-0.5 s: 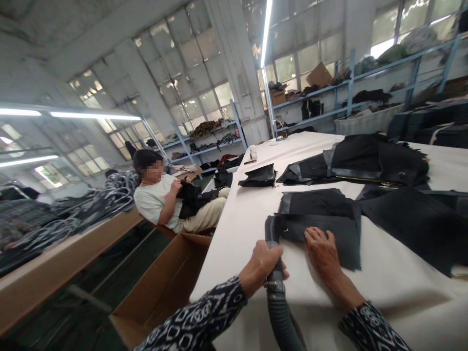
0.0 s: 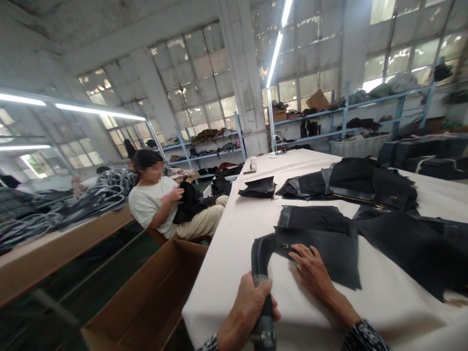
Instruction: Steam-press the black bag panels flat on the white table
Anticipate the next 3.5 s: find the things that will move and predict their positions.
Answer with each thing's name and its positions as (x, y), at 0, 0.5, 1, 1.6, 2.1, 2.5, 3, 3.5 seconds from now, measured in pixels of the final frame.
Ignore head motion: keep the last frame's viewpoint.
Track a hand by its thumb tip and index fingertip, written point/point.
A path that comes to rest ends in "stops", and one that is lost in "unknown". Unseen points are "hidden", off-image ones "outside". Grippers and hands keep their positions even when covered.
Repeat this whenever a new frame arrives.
dark nozzle with ribbed grey hose: (261, 276) (247, 281) (248, 274) stops
left hand: (270, 276)/(270, 285) (255, 281)/(254, 292) (255, 274)/(255, 283) stops

